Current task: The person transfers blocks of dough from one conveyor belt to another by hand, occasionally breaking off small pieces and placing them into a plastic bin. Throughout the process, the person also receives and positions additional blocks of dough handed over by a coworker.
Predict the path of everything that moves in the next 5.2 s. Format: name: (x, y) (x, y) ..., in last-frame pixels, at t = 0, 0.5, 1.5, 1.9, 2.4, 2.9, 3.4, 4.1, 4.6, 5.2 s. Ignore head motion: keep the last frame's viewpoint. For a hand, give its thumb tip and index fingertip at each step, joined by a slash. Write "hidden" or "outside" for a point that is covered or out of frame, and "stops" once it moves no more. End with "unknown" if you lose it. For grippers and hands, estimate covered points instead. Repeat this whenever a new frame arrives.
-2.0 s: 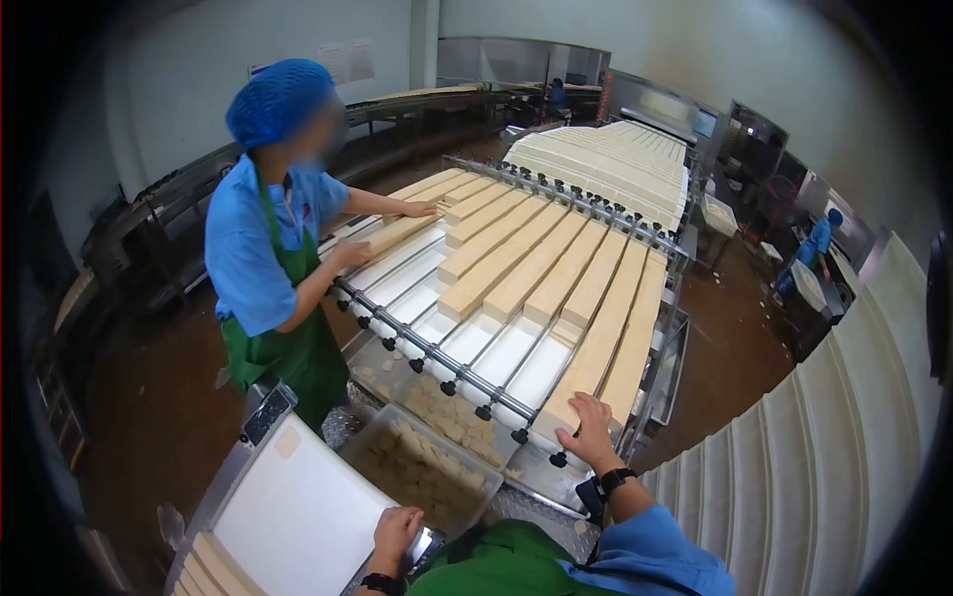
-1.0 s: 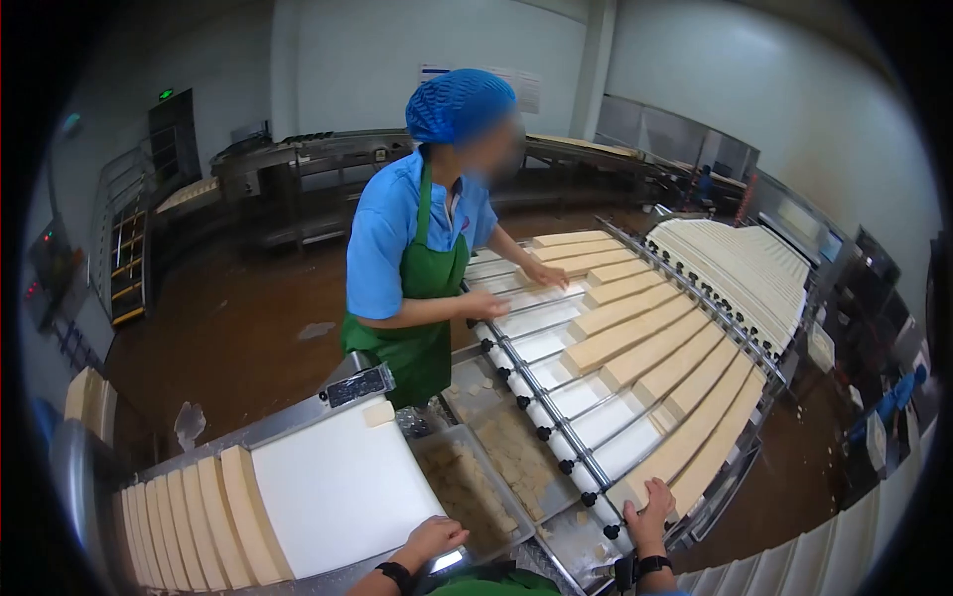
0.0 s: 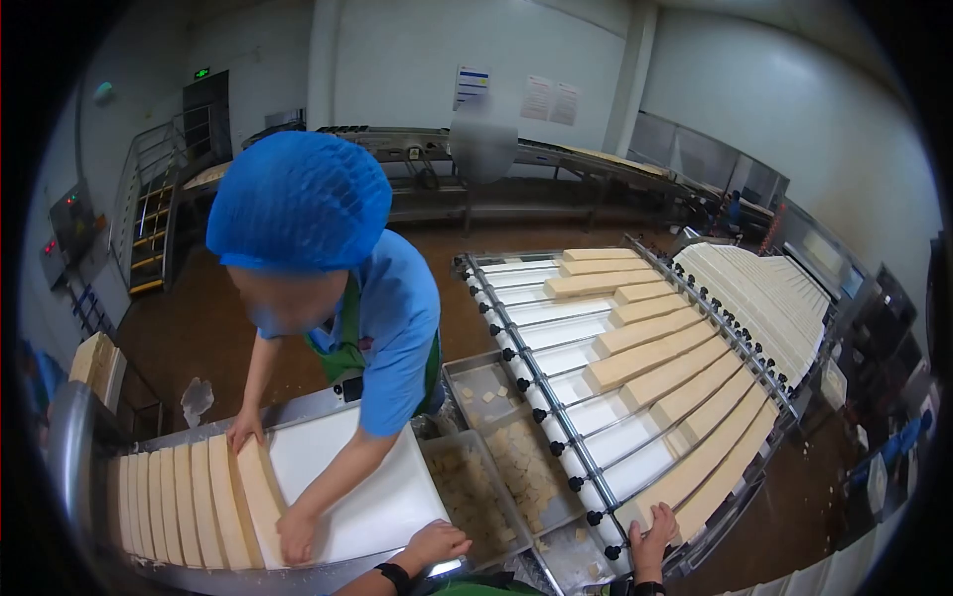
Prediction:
long beige dough block: hidden hidden hidden (224, 508) (224, 508) (224, 508) (228, 499) (228, 495) (386, 470) (657, 444)
left hand: (470, 544)/(456, 546) (469, 543)/(456, 545) (470, 540)/(455, 543) (470, 541)/(456, 542) (439, 532)/(429, 538) (275, 542)/(251, 542) (258, 542)/(227, 544) (267, 545)/(232, 541) (379, 535)/(348, 509) (598, 502)/(607, 474)
right hand: (633, 528)/(654, 510) (635, 526)/(655, 509) (636, 524)/(650, 507) (619, 512)/(629, 491) (613, 500)/(628, 481) (582, 493)/(591, 477) (340, 483)/(338, 467) (224, 461)/(233, 438) (414, 439)/(448, 421) (672, 432)/(677, 439)

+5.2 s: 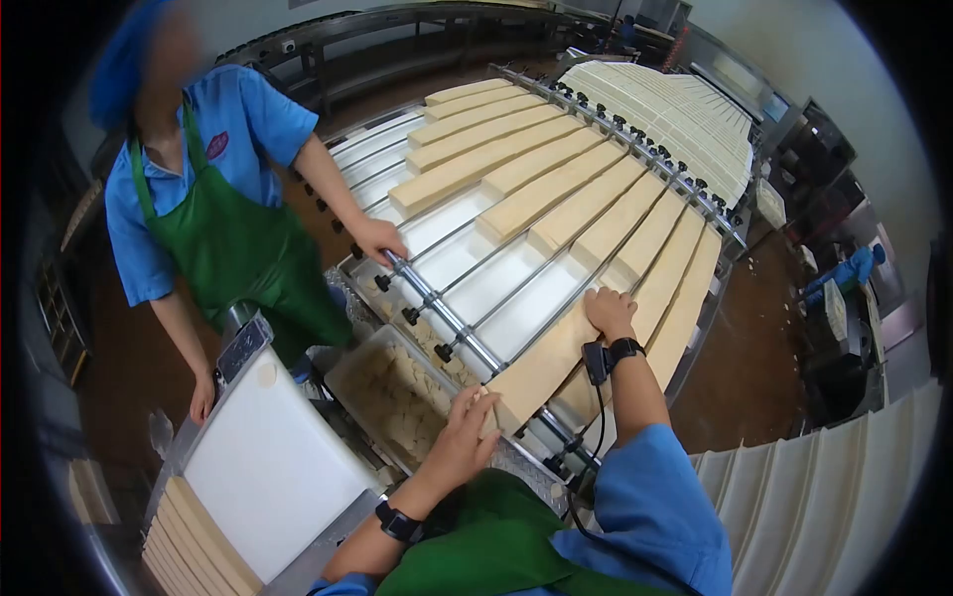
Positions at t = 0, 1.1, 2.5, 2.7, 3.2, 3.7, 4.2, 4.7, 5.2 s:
long beige dough block: (548, 362) (611, 287) stops
long beige dough block: (213, 536) (213, 536) (240, 512) (274, 467) (423, 378) (537, 303) (573, 268) stops
small flat dough piece: (485, 411) (420, 411) hidden hidden hidden hidden hidden hidden hidden
small flat dough piece: hidden hidden hidden hidden hidden (490, 340) (348, 454) hidden hidden
left hand: (499, 436)/(498, 397) (416, 423)/(400, 393) (261, 556)/(237, 563) (290, 547)/(261, 532) (380, 449)/(340, 414) (485, 347)/(480, 320) (318, 437)/(306, 424) (242, 569)/(232, 591) (239, 566)/(226, 583)
right hand: (590, 293)/(601, 297) (540, 297)/(562, 275) (196, 478)/(193, 446) (238, 425)/(247, 387) (470, 304)/(515, 293) (560, 267)/(584, 255) (449, 327)/(450, 315) (249, 456)/(242, 442) (177, 513)/(167, 490)

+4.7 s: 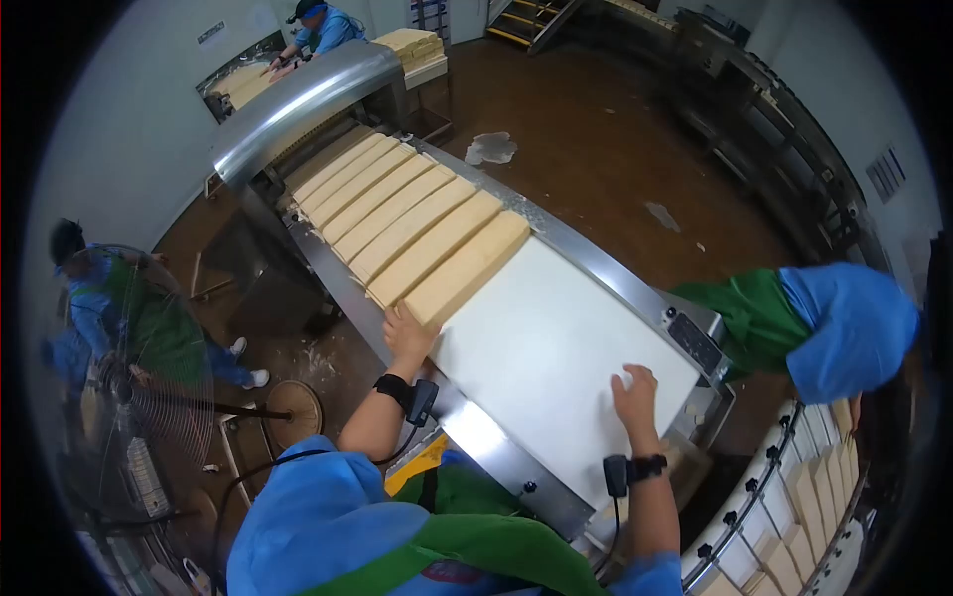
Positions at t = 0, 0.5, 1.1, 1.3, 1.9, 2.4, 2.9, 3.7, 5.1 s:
long beige dough block: (468, 268) (467, 272) (578, 376) (629, 430) (739, 553) (742, 562) (754, 578) hidden hidden
long beige dough block: (402, 231) (402, 231) (402, 231) (402, 231) (402, 231) (402, 231) (402, 231) (402, 231) (512, 319)
left hand: (439, 323)/(399, 299) (445, 322)/(410, 293) (512, 417)/(509, 369) (558, 456)/(567, 408) (721, 550)/(751, 529) (724, 556)/(747, 538) (730, 547)/(748, 536) (501, 384)/(495, 357) (465, 353)/(457, 311)
right hand: (614, 379)/(625, 368) (490, 232)/(513, 216) (619, 343)/(658, 352) (668, 415)/(697, 434) (755, 567)/(745, 575) (760, 577)/(756, 579) (749, 557)/(762, 556) (727, 529)/(752, 538) (550, 282)/(591, 277)

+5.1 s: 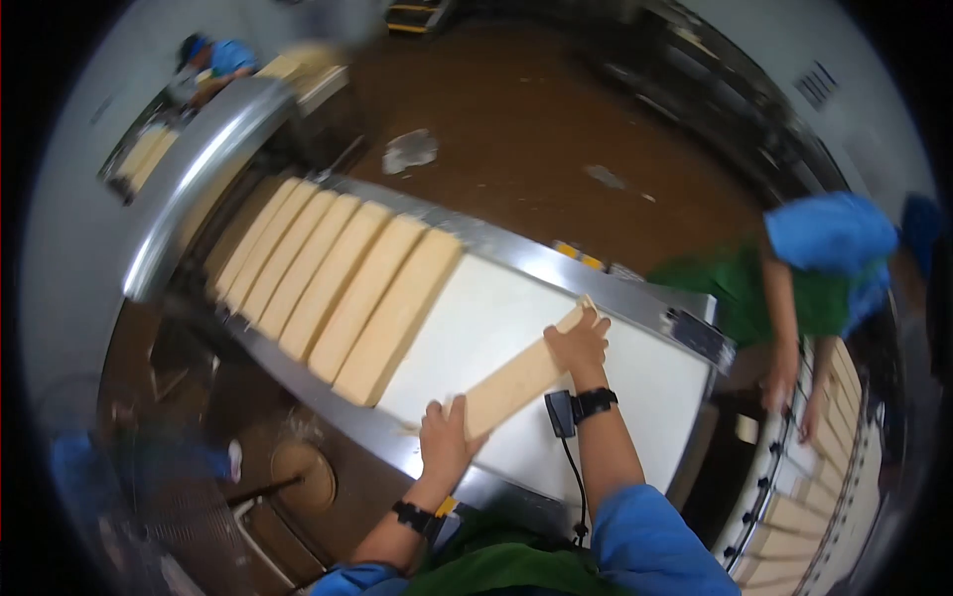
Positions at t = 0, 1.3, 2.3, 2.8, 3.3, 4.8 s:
long beige dough block: (517, 378) (780, 471) (798, 487) stops
small flat dough piece: hidden (779, 459) (734, 492) hidden hidden hidden
left hand: (483, 438)/(460, 397) (776, 479)/(796, 450) (725, 475)/(737, 458) (467, 458)/(440, 444) (521, 458)/(499, 441) (635, 511)/(641, 483)
right hand: (550, 331)/(589, 308) (806, 479)/(798, 484) (780, 479)/(792, 470) (777, 473)/(790, 465) (779, 475)/(797, 473) (782, 478)/(792, 475)

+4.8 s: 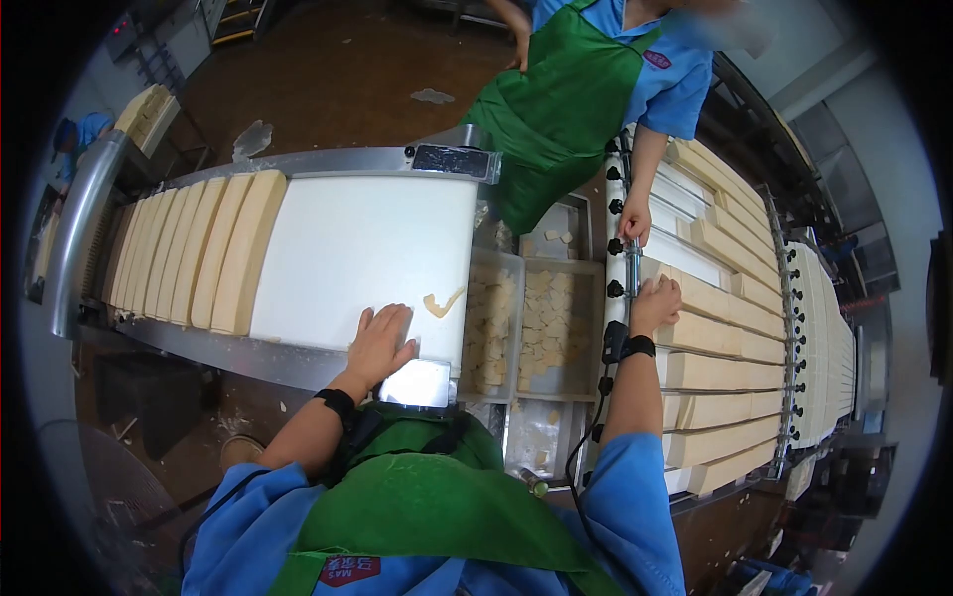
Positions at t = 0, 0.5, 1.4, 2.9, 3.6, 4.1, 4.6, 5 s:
long beige dough block: (247, 253) (247, 253) (253, 250) (603, 433) (666, 496) (690, 497) (683, 488) (683, 488)
small flat dough piece: hidden hidden hidden hidden (621, 512) (621, 474) hidden hidden
left hand: (412, 344)/(405, 310) (411, 344)/(406, 310) (258, 321)/(220, 311) (520, 424)/(558, 408) (605, 499)/(623, 514) (614, 470)/(625, 467) (495, 333)/(498, 310) (311, 316)/(284, 295)
right hand: (651, 282)/(665, 275) (652, 275)/(663, 270) (368, 256)/(379, 235) (669, 441)/(677, 458) (698, 479)/(708, 481) (627, 511)/(630, 502) (633, 467)/(634, 451) (506, 302)/(510, 287)

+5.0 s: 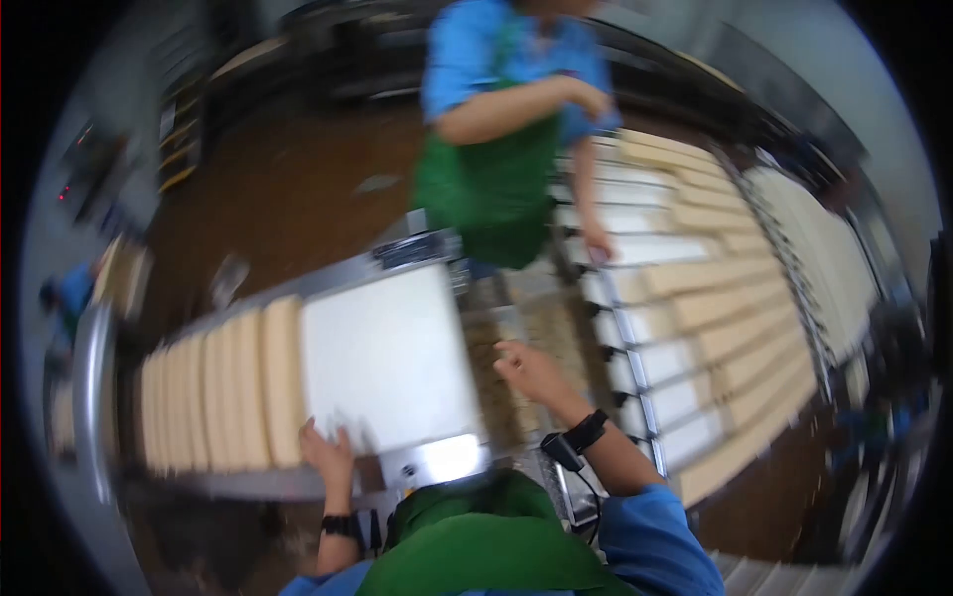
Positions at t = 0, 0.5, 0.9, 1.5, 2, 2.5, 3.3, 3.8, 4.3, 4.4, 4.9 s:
long beige dough block: (284, 380) (266, 379) (274, 385) (528, 380) (697, 451) (731, 444) (717, 442) stops
left hand: (338, 430)/(308, 419) (316, 452)/(276, 441) (322, 453)/(284, 436) (456, 428)/(438, 388) (636, 490)/(662, 475) (648, 465)/(676, 445) (508, 442)/(510, 438) (507, 442)/(507, 439) (507, 443)/(506, 440) stops
right hand: (499, 365)/(500, 349) (294, 341)/(300, 311) (283, 330)/(299, 302) (580, 348)/(623, 345) (717, 420)/(731, 418) (667, 470)/(701, 449) (661, 474)/(690, 458) stops

